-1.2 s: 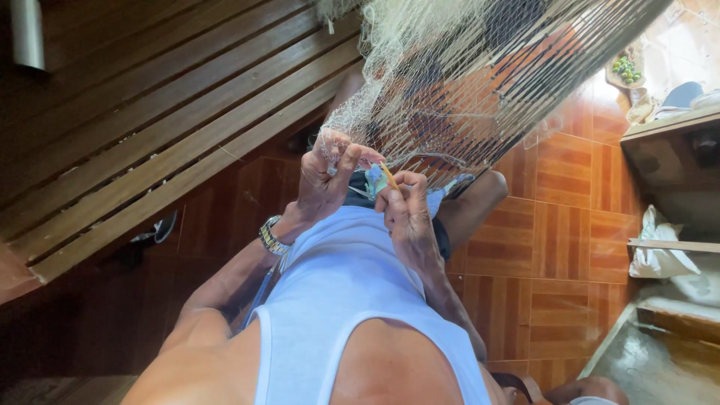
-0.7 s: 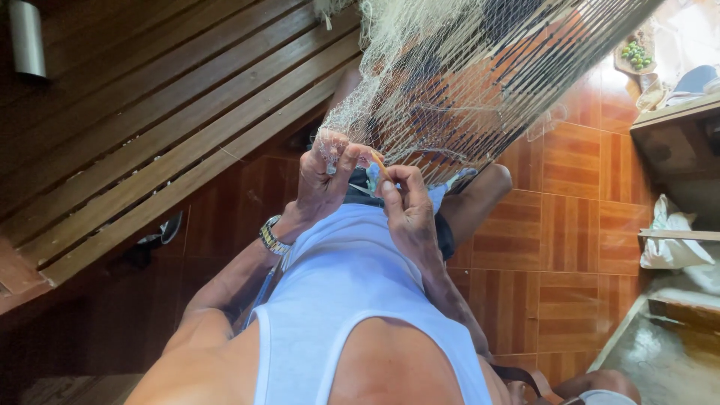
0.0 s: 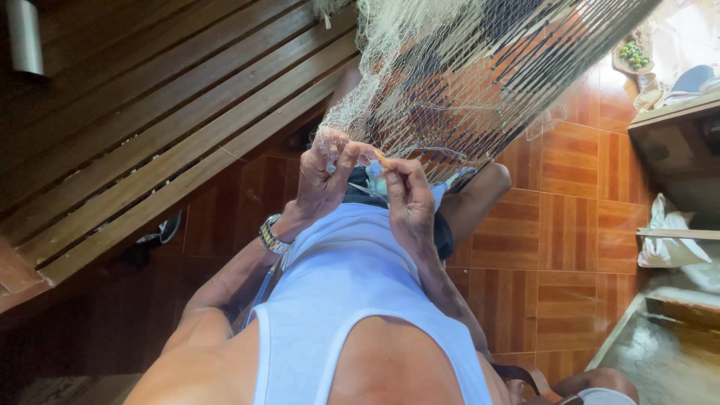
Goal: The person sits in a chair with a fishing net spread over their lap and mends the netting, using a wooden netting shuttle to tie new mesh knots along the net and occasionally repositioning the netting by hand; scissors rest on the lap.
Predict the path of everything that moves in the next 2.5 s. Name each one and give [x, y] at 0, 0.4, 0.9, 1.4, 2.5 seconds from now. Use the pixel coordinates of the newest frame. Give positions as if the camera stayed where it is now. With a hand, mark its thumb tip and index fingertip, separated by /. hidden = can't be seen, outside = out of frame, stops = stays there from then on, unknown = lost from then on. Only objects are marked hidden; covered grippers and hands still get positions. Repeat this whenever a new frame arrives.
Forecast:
wooden netting shuttle: [384, 161] [405, 195] [402, 222] [369, 209] [384, 195]
left hand: [363, 142]/[354, 156] [352, 139]/[357, 152] [372, 155]/[358, 154] [367, 168]/[375, 141] [346, 141]/[352, 146]
right hand: [393, 171]/[385, 161] [380, 192]/[379, 186] [381, 212]/[374, 207] [366, 198]/[357, 190] [405, 198]/[388, 175]

